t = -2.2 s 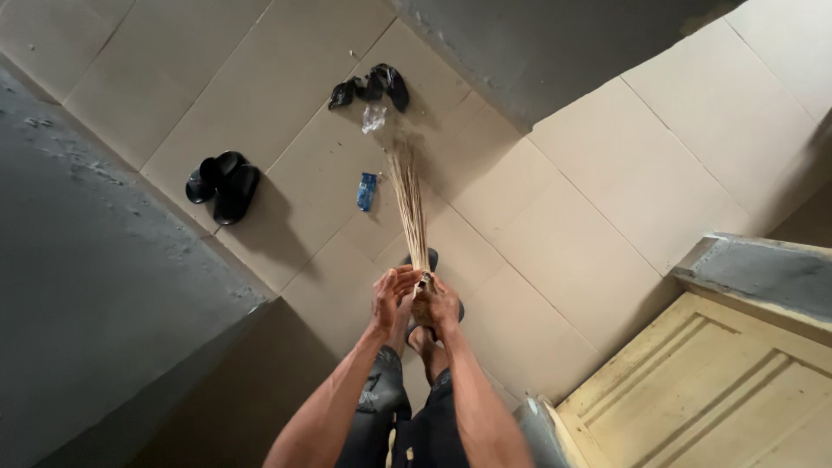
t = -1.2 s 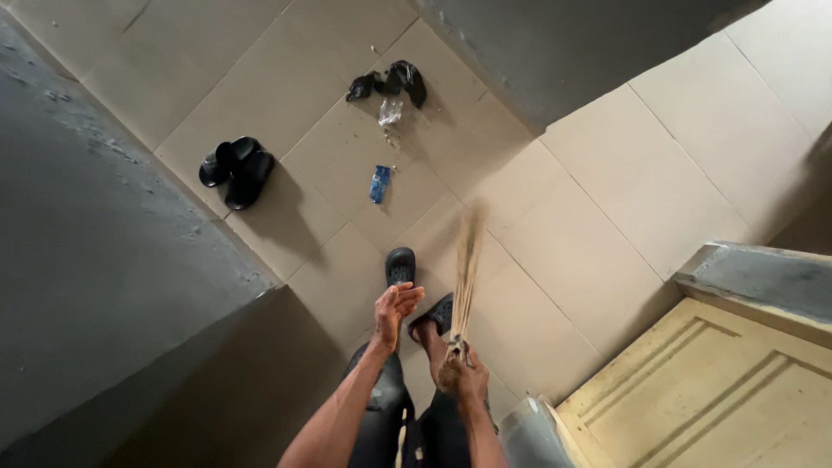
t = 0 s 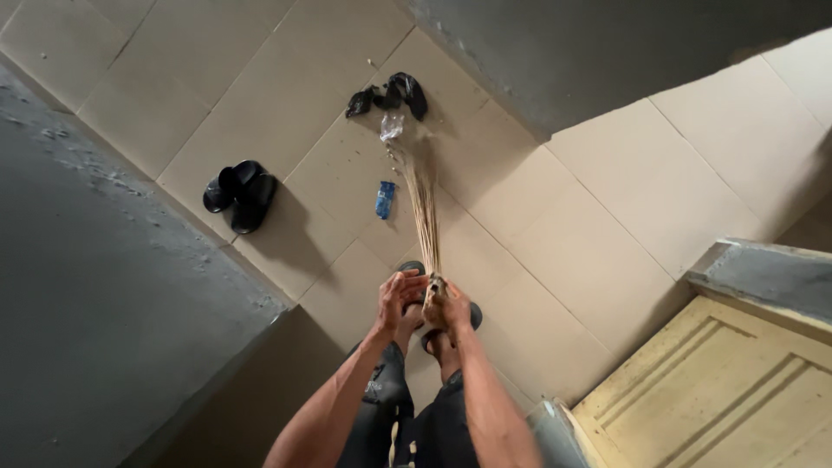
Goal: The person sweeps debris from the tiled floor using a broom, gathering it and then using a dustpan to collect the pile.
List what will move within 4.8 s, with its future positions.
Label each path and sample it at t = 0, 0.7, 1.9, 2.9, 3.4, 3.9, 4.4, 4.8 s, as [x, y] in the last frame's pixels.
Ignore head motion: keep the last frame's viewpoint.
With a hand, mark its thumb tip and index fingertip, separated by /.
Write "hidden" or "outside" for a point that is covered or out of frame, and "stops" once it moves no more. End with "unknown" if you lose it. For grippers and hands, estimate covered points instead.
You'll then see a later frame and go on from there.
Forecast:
straw hand broom: [428, 234] [424, 217] [498, 233] [481, 186] [493, 195] [483, 167] [465, 152] [477, 155]
long black plastic bag: [406, 92] [406, 92] [406, 92] [406, 92] [406, 92] [399, 24] [389, 28] [389, 28]
left hand: [400, 274]/[416, 271] [389, 249]/[408, 246] [421, 229]/[438, 229] [432, 222]/[449, 222] [428, 219]/[445, 219] [422, 224]/[439, 223] [424, 227]/[441, 225] [423, 231]/[439, 229]
right hand: [436, 298]/[437, 280] [431, 265]/[437, 251] [480, 287]/[484, 276] [481, 224]/[481, 216] [485, 249]/[487, 239] [490, 231]/[496, 213] [482, 215]/[489, 193] [488, 200]/[487, 194]

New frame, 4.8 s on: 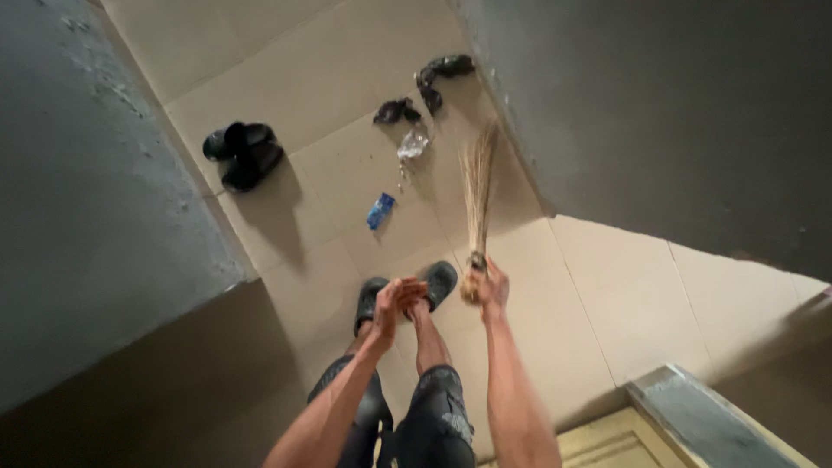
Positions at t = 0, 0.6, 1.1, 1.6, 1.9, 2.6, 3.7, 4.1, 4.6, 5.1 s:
straw hand broom: [478, 218] [471, 244] [438, 204] [457, 206] [484, 208] [466, 194] [423, 250] [446, 234] [440, 224] [477, 222]
crumpled clear plastic: [412, 146] [412, 146] [412, 146] [412, 146] [412, 146] [412, 146] [412, 146] [362, 94] [361, 77] [361, 77]
small black plastic bag: [395, 112] [395, 112] [395, 112] [395, 112] [395, 112] [395, 112] [395, 112] [385, 97] [385, 77] [385, 77]
left hand: [398, 279]/[415, 277] [393, 277]/[412, 276] [385, 268]/[405, 265] [391, 270]/[411, 267] [393, 263]/[413, 260] [396, 261]/[415, 257] [376, 299]/[400, 289] [397, 326]/[419, 313] [413, 316]/[426, 299] [430, 281]/[444, 262]
right hand: [471, 266]/[474, 257] [458, 306]/[467, 287] [442, 274]/[450, 254] [458, 257]/[464, 245] [474, 260]/[481, 247] [472, 240]/[477, 227] [435, 292]/[431, 283] [473, 295]/[477, 271] [456, 259]/[451, 252] [493, 266]/[489, 254]

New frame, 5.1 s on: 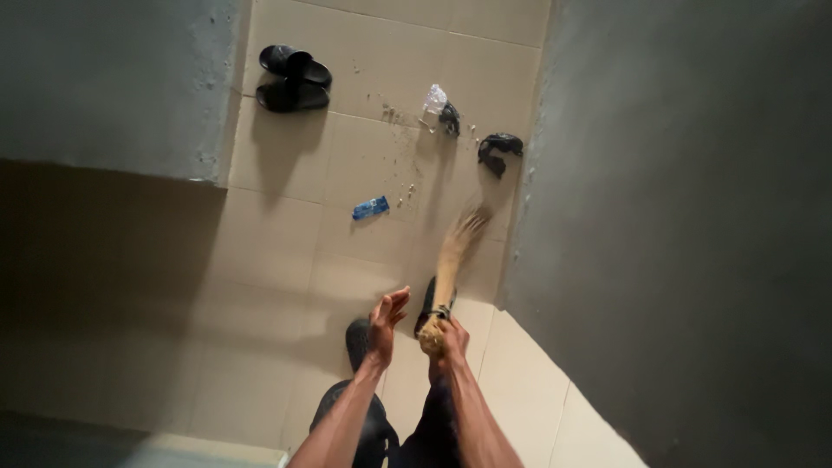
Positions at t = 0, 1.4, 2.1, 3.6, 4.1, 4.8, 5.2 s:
straw hand broom: [447, 276] [482, 222] [490, 286] [472, 289] [452, 256] [441, 285] [435, 304]
long black plastic bag: [498, 151] [488, 132] stops
left hand: [385, 297]/[404, 290] [413, 289]/[430, 284] [416, 298]/[435, 292] [408, 308]/[427, 299] [396, 367]/[414, 348] [398, 362]/[415, 346] [397, 352]/[413, 335]
right hand: [436, 318]/[439, 306] [483, 284]/[489, 272] [481, 357]/[491, 339] [503, 348]/[499, 336] [482, 321]/[483, 293] [489, 331]/[481, 320] [495, 344]/[488, 327]

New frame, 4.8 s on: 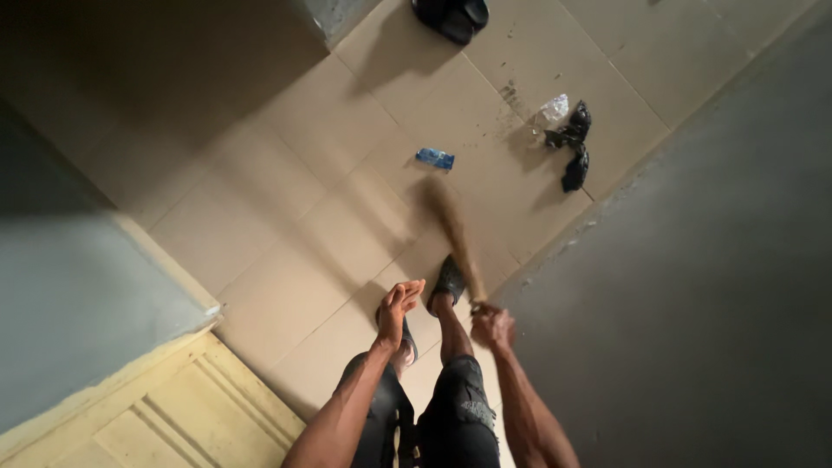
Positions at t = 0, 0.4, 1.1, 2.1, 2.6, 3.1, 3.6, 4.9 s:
straw hand broom: [463, 254] [449, 265] [463, 238] [462, 241] [445, 210] [420, 216] [394, 226] [423, 170]
blue wrapper: [435, 157] [435, 157] [435, 157] [435, 157] [435, 157] [435, 157] [435, 157] [467, 76]
left hand: [398, 285]/[416, 284] [405, 276]/[422, 273] [401, 279]/[418, 274] [411, 262]/[428, 258] [401, 261]/[418, 257] [373, 240]/[393, 240] [362, 225]/[382, 226] [336, 211]/[360, 216]
right hand: [477, 318]/[476, 305] [479, 330]/[481, 313] [464, 319]/[473, 282] [489, 293]/[482, 288] [466, 297]/[466, 278] [444, 269]/[444, 257] [424, 288]/[428, 272] [420, 241]/[427, 229]

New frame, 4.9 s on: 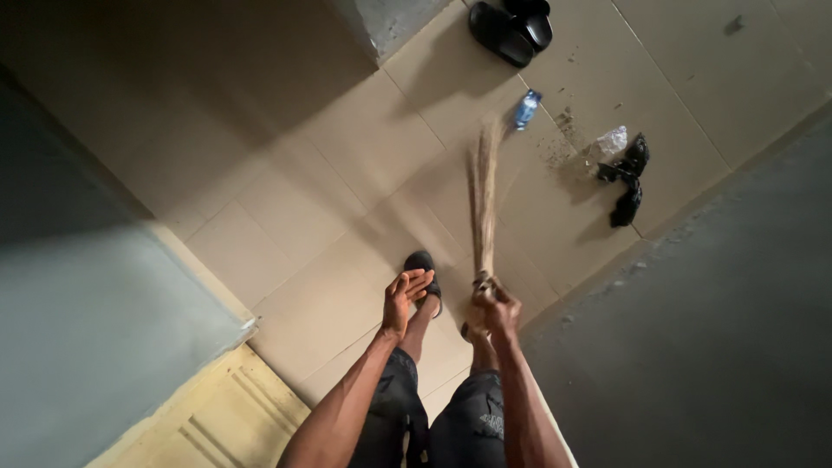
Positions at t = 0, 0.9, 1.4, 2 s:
straw hand broom: [485, 221] [468, 205] [486, 218] [449, 201]
blue wrapper: [526, 109] [545, 102] stops
left hand: [403, 273]/[422, 272] [384, 259]/[404, 256] [422, 228]/[439, 232] [456, 209]/[471, 214]
right hand: [479, 297]/[485, 282] [467, 277]/[470, 259] [492, 277]/[501, 263] [463, 282]/[463, 275]

